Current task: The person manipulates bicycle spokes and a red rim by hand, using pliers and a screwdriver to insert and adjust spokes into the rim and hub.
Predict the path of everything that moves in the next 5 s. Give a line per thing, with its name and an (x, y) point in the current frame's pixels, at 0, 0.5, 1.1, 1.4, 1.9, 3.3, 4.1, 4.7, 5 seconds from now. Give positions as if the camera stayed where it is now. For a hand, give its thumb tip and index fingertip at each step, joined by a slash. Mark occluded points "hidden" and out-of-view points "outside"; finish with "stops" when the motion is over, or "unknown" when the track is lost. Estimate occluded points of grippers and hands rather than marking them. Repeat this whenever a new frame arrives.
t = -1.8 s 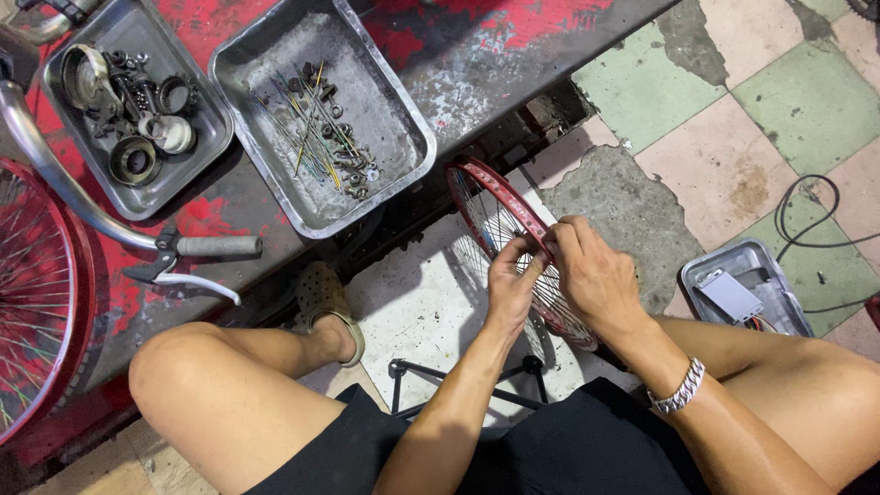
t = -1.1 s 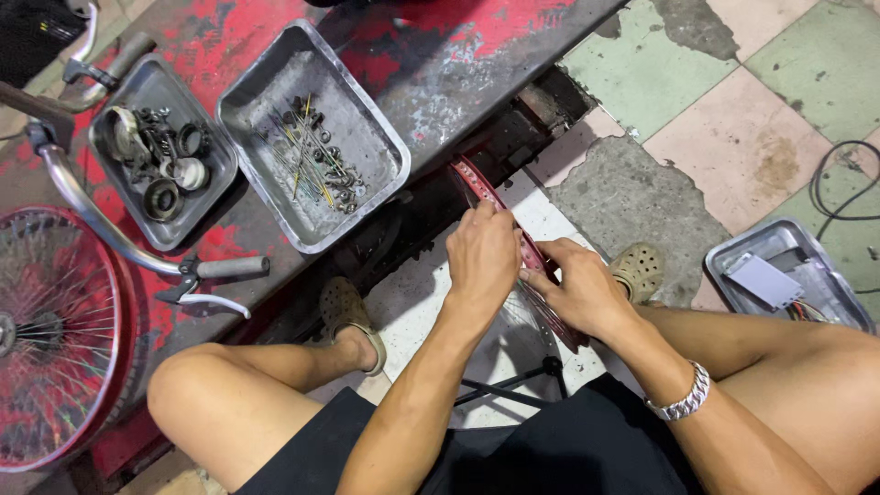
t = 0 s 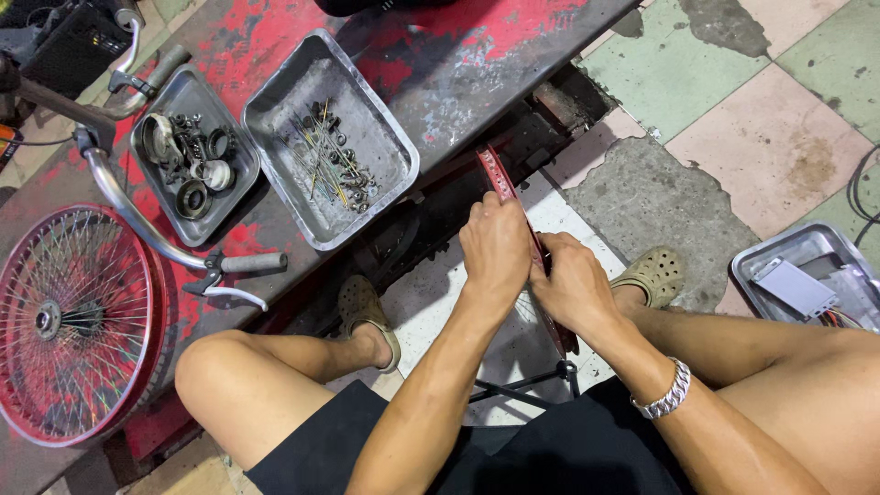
red spoked bicycle wheel: (531, 249) (532, 253) (538, 252) (539, 249) (539, 249) (514, 224) (509, 224) (513, 229) (518, 236)
left hand: (519, 225)/(512, 224) (518, 220)/(512, 217) (530, 218)/(518, 212) (528, 218)/(518, 210) (526, 216)/(518, 208) (536, 201)/(543, 200) (524, 219)/(516, 209) (526, 229)/(517, 219) (521, 229)/(516, 222)
right hand: (533, 263)/(539, 237) (536, 265)/(540, 244) (543, 261)/(546, 239) (541, 260)/(544, 238) (540, 261)/(545, 240) (536, 231)/(543, 204) (534, 241)/(534, 214) (534, 244)/(539, 209) (538, 244)/(541, 216)

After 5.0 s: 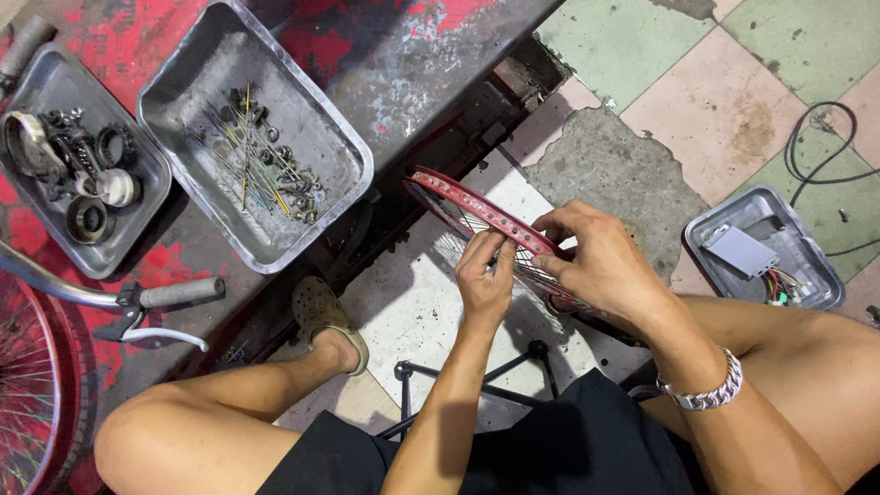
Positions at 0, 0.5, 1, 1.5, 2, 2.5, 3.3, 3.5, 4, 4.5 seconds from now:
left hand: (512, 240)/(506, 232) (511, 242)/(509, 230) (515, 254)/(512, 237) (519, 250)/(512, 235) (521, 250)/(516, 236) (524, 255)/(521, 240) stops
right hand: (538, 261)/(540, 229) (510, 276)/(531, 253) (524, 285)/(537, 256) (533, 279)/(542, 250) (529, 282)/(543, 259) (531, 284)/(545, 270) stops

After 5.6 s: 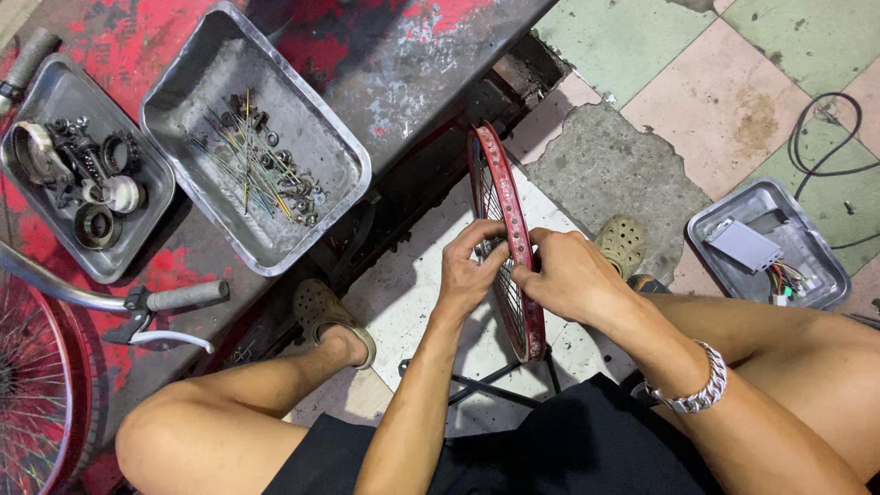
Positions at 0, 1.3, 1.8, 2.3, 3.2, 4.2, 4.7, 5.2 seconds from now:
red spoked bicycle wheel: (506, 242) (501, 244) (497, 241) (497, 247) (448, 238) hidden hidden hidden
left hand: (512, 246)/(509, 230) (507, 245)/(503, 231) (500, 242)/(494, 230) (502, 244)/(494, 233) (444, 234)/(418, 216) outside unknown
right hand: (516, 271)/(528, 255) (514, 274)/(527, 256) (513, 271)/(523, 245) (532, 262)/(517, 234) (458, 219)/(460, 166) outside unknown

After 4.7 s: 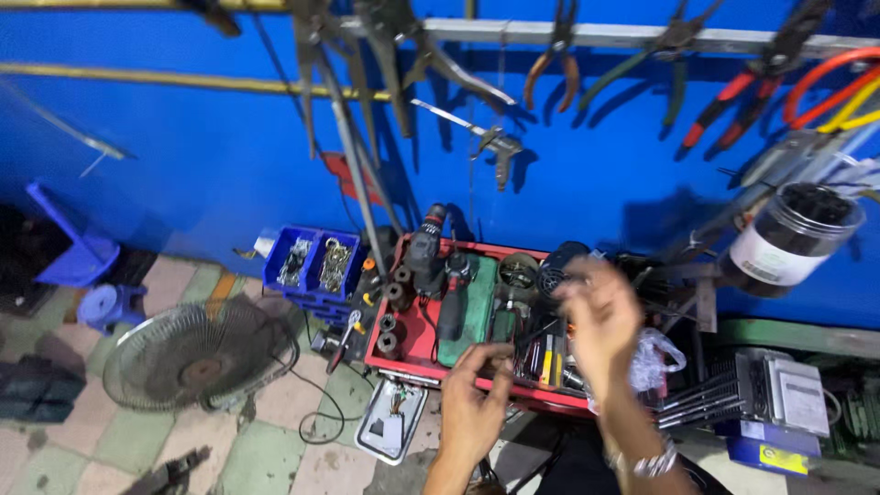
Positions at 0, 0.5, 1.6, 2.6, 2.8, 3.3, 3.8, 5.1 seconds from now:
red and black pliers: (753, 80) (742, 81) outside outside outside outside outside outside
left hand: (508, 364)/(507, 352) (534, 365)/(535, 355) outside outside outside outside outside outside
right hand: (573, 294)/(580, 269) (679, 120)/(687, 117) outside outside outside outside outside outside

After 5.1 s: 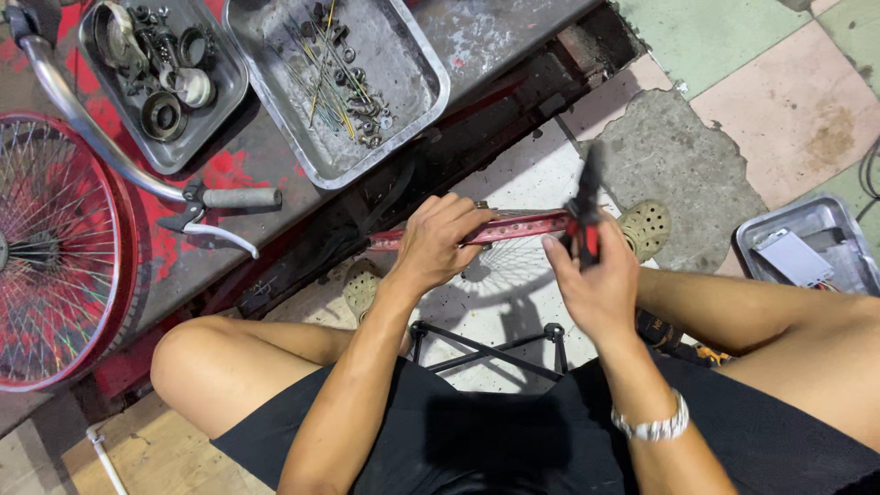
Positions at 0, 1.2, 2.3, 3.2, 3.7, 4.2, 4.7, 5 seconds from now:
red spoked bicycle wheel: (488, 231) (488, 224) (484, 229) (480, 224) (506, 219) (509, 230) (514, 235) (515, 237)
red and black pliers: (587, 213) (605, 199) (602, 191) (461, 278) (475, 269) (478, 270) (484, 271) (489, 270)
left hand: (488, 242)/(490, 215) (481, 223)/(474, 219) (473, 232)/(463, 224) (421, 233)/(410, 212) (423, 239)/(421, 206) (421, 243)/(424, 211) (425, 249)/(431, 216) (426, 251)/(432, 217)
right hand: (547, 240)/(572, 235) (565, 225)/(578, 211) (568, 216)/(582, 208) (463, 282)/(456, 280) (478, 265)/(472, 276) (483, 266)/(473, 278) (490, 262)/(480, 283) (495, 258)/(488, 279)

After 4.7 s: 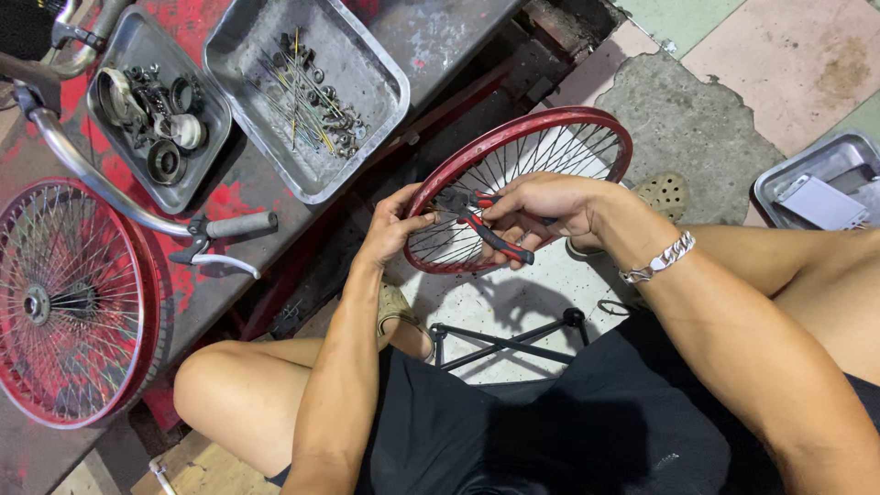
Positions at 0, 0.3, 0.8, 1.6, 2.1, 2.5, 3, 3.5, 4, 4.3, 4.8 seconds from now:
red and black pliers: (484, 220) (490, 219) (441, 248) (482, 229) (463, 252) (500, 219) (440, 254) (500, 225) (442, 254) (460, 251) (508, 226)
left hand: (433, 219)/(435, 187) (434, 221)/(435, 188) (426, 225)/(434, 184) (419, 228)/(436, 189) (421, 223)/(437, 186) (421, 224)/(440, 182) (425, 221)/(440, 181) (424, 226)/(447, 183) (427, 225)/(445, 184) (424, 227)/(444, 187) (431, 228)/(454, 186)
right hand: (488, 210)/(482, 233) (493, 207)/(490, 228) (429, 265)/(423, 269) (490, 235)/(484, 252) (467, 264)/(453, 255) (507, 214)/(495, 240) (425, 279)/(420, 266) (508, 229)/(483, 247) (424, 284)/(421, 263) (461, 276)/(445, 264) (522, 233)/(492, 247)

